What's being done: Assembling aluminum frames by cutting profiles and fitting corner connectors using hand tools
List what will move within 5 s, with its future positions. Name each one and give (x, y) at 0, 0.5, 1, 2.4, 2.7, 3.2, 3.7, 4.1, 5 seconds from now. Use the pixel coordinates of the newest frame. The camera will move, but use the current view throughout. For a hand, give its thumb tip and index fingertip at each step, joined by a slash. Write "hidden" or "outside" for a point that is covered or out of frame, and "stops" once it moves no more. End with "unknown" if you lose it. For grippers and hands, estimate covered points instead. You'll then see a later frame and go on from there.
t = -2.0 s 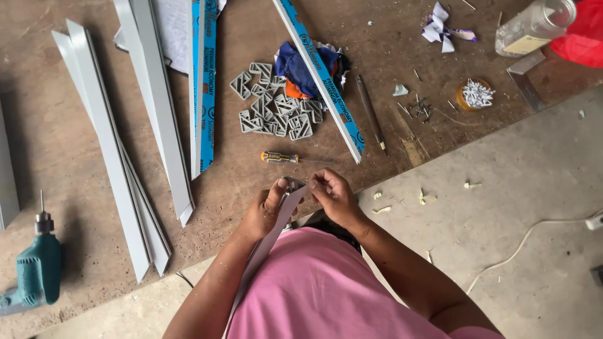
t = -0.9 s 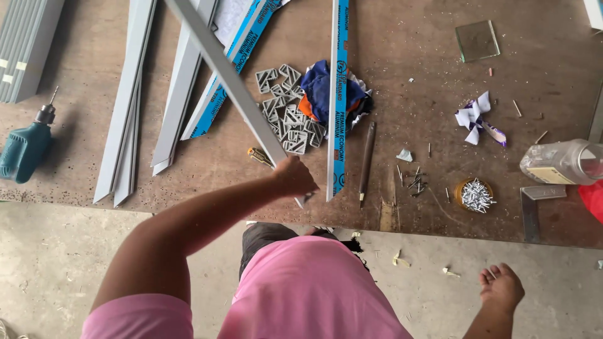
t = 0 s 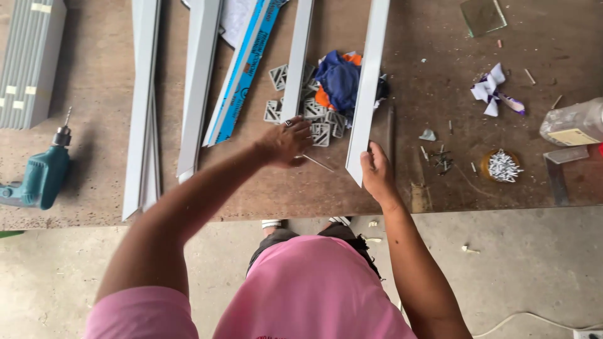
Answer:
mitered aluminum profile with blue film: (369, 80) (263, 88) (130, 171) (179, 254) (238, 212) (242, 219) (232, 234) (176, 266) (178, 260)
orange and black screwdriver: (311, 159) (311, 159) (311, 159) (311, 159) (311, 159) (311, 159) (311, 159) (316, 154) (349, 207)
gray corner connector: hidden (316, 138) (316, 146) (281, 178) (271, 180) (265, 197) (256, 202) (227, 191) (232, 192)
left hand: (312, 161)/(310, 145) (279, 140)/(280, 151) (273, 170)/(273, 162) (243, 228)/(227, 211) (237, 238)/(222, 222) (247, 243)/(231, 226) (248, 210)/(243, 230) (211, 181)/(225, 219) (213, 186)/(226, 218)
right hand: (362, 154)/(359, 145) (315, 136)/(334, 137) (311, 148)/(326, 143) (287, 173)/(293, 161) (277, 172)/(281, 162) (260, 187)/(264, 185) (303, 164)/(304, 158) (336, 169)/(341, 166) (333, 211)/(321, 211)

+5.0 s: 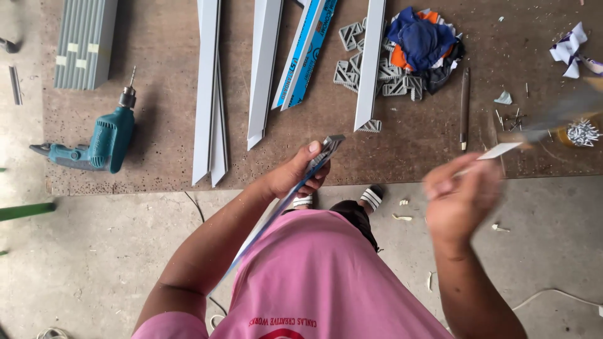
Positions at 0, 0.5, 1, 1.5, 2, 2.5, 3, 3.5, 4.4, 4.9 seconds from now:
mitered aluminum profile with blue film: (269, 218) (278, 209) (335, 178) (274, 233) (267, 239) (324, 174) (332, 167) (337, 162) (286, 226) (336, 159)
orange and black screwdriver: (537, 134) (392, 142) (588, 161) (370, 161) outside (368, 159) outside (376, 144) (464, 116) (387, 150)
gray corner connector: (330, 147) (339, 157) (348, 168) (346, 168) (333, 159) (335, 164) (343, 160) (347, 158) (352, 154) (347, 159)
left hand: (315, 138)/(318, 175) (319, 156)/(332, 176) (332, 174)/(331, 189) (336, 177)/(335, 189) (338, 177)/(322, 177) (347, 184)/(324, 177) (356, 180)/(330, 170) (359, 178)/(342, 161) (366, 182)/(354, 145) (361, 186)/(348, 149)
right hand: (464, 157)/(444, 159) (430, 181)/(419, 188) (494, 199)/(500, 187) (417, 201)/(408, 206) (546, 202)/(528, 199) (433, 200)/(418, 201) (560, 173)/(516, 186) (454, 175)/(440, 182) (470, 171)/(447, 164) (442, 178)/(429, 178)

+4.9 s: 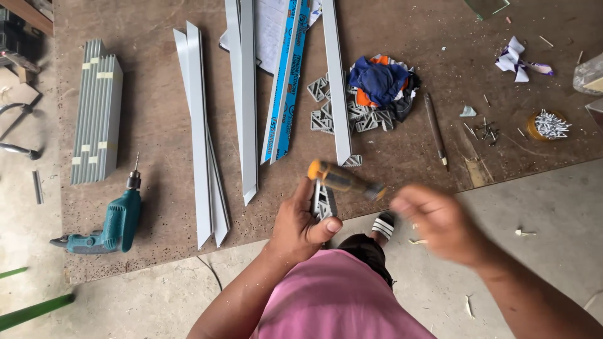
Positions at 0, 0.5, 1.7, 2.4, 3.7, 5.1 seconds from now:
mitered aluminum profile with blue film: (314, 202) (308, 193) (278, 274) (180, 263) (358, 124) (302, 227)
orange and black screwdriver: (358, 186) (570, 129) (508, 71) (396, 140) (426, 140) (426, 140)
gray corner connector: (323, 201) (315, 191) (322, 176) (367, 232) hidden hidden
gray corner connector: hidden hidden hidden hidden (384, 119) (360, 144)
left hand: (337, 223)/(326, 191) (328, 214)/(313, 197) (337, 196)/(320, 179) (380, 251)/(352, 228) (374, 74)/(365, 85) (325, 197)/(334, 193)
right hand: (412, 201)/(401, 203) (505, 154)/(486, 172) (502, 128)/(481, 143) (406, 161)/(405, 170) (374, 128)/(377, 110) (346, 157)/(361, 120)

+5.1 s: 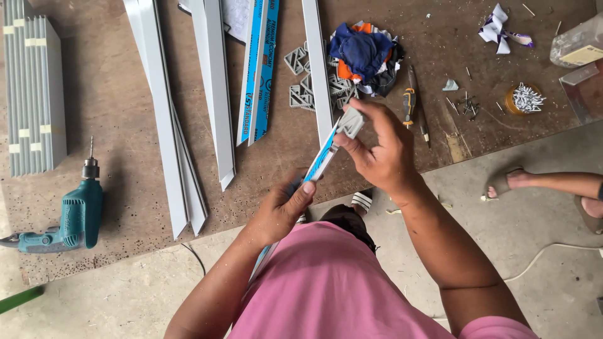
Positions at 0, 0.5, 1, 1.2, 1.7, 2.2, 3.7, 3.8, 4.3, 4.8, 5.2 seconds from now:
mitered aluminum profile with blue film: (287, 212) (323, 228) (346, 225) (347, 232) (324, 249) (263, 263) (240, 310) (240, 311) (247, 304) (254, 300) (262, 292)
orange and black screwdriver: (409, 111) (409, 111) (409, 111) (409, 111) (409, 111) (420, 95) hidden hidden hidden (339, 171) (341, 158)
red-handled tin snips: hidden (590, 126) (517, 83) (490, 91) (447, 105) (445, 119) stops
gray corner connector: (350, 123) (364, 156) (380, 168) (369, 157) (323, 166) (301, 162) (291, 188) (292, 187) (297, 183) (307, 185) (312, 181)
left hand: (312, 180)/(320, 175) (357, 164)/(352, 182) (383, 179)/(371, 186) (373, 168)/(364, 183) (322, 174)/(328, 193) (286, 171)/(306, 189) (306, 209)/(287, 198) (311, 212)/(296, 187) (309, 208)/(297, 186) (320, 203)/(311, 167) (321, 203)/(312, 178)
right hand: (335, 138)/(351, 96) (359, 170)/(372, 136) (465, 112)/(487, 97) (473, 115)/(496, 103) (427, 127)/(451, 111) (432, 126)/(428, 128) (512, 130)/(499, 125) (407, 183)/(419, 187) (598, 120)/(582, 102) (410, 187)/(398, 194) (406, 184)/(390, 181)

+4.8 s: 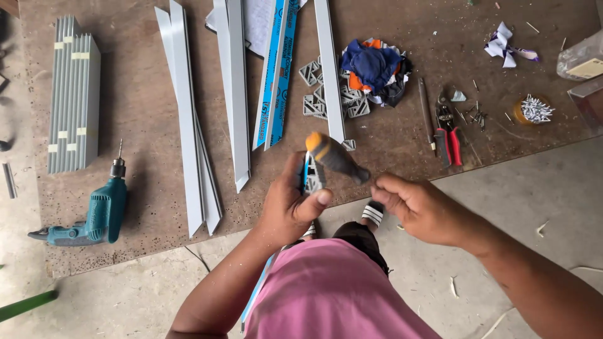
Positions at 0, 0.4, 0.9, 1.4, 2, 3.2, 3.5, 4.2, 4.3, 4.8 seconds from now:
mitered aluminum profile with blue film: (329, 68) (329, 68) (329, 68) (329, 68) (329, 68) (329, 68) (329, 68) (338, 72) (339, 70) (427, 18)
mitered aluminum profile with blue film: (264, 275) (287, 258) (293, 239) (296, 230) (313, 236) (252, 60) (406, 57) (369, 98) stops
orange and black screwdriver: (347, 166) (349, 154) (542, 64) (517, 63) (486, 60) (420, 129) stops
red-handled tin snips: (447, 130) (447, 130) (447, 130) (447, 130) (447, 130) (447, 130) (447, 130) (447, 130) (447, 130) (481, 106)
gray corner connector: (316, 175) (320, 170) (317, 162) (317, 162) (321, 165) hidden hidden hidden hidden hidden
right hand: (415, 180)/(403, 187) (410, 178)/(396, 176) (516, 115)/(496, 126) (430, 170)/(414, 163) (506, 116)/(483, 130) (341, 212)/(353, 200) (374, 145)/(392, 147) (380, 121)/(388, 114) (409, 128)/(421, 120) (450, 140)/(466, 135)

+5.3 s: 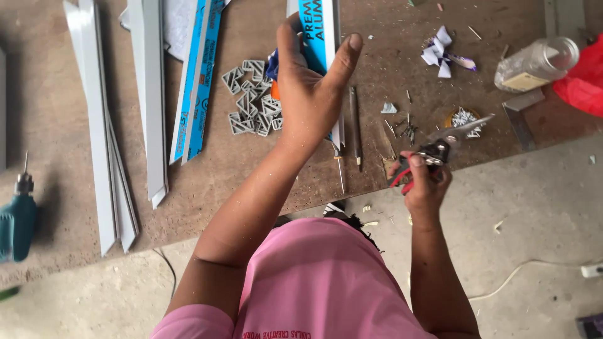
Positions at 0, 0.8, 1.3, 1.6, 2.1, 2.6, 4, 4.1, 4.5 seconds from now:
mitered aluminum profile with blue film: (322, 28) (161, 97) (137, 34) outside outside (272, 8) (285, 19) (282, 6) outside
red-handled tin snips: (432, 155) (291, 239) (176, 220) (191, 209) (244, 209) (256, 209) (265, 208) (263, 208) (250, 199)
gray corner connector: hidden (179, 197) (37, 146) (28, 109) (160, 114) (201, 121) (215, 130) (210, 123) (191, 117)
left hand: (353, 40)/(320, 25) (278, 153)/(261, 100) (259, 44)/outside outside (337, 37)/outside (364, 62)/(347, 6) (371, 77)/(351, 17) (369, 65)/(351, 3) (360, 15)/outside
right hand: (413, 161)/(403, 156) (316, 273)/(317, 189) (261, 267)/(259, 186) (247, 243)/(240, 229) (302, 251)/(287, 220) (313, 255)/(296, 220) (319, 242)/(315, 226) (312, 251)/(309, 231) (300, 241)/(291, 214)

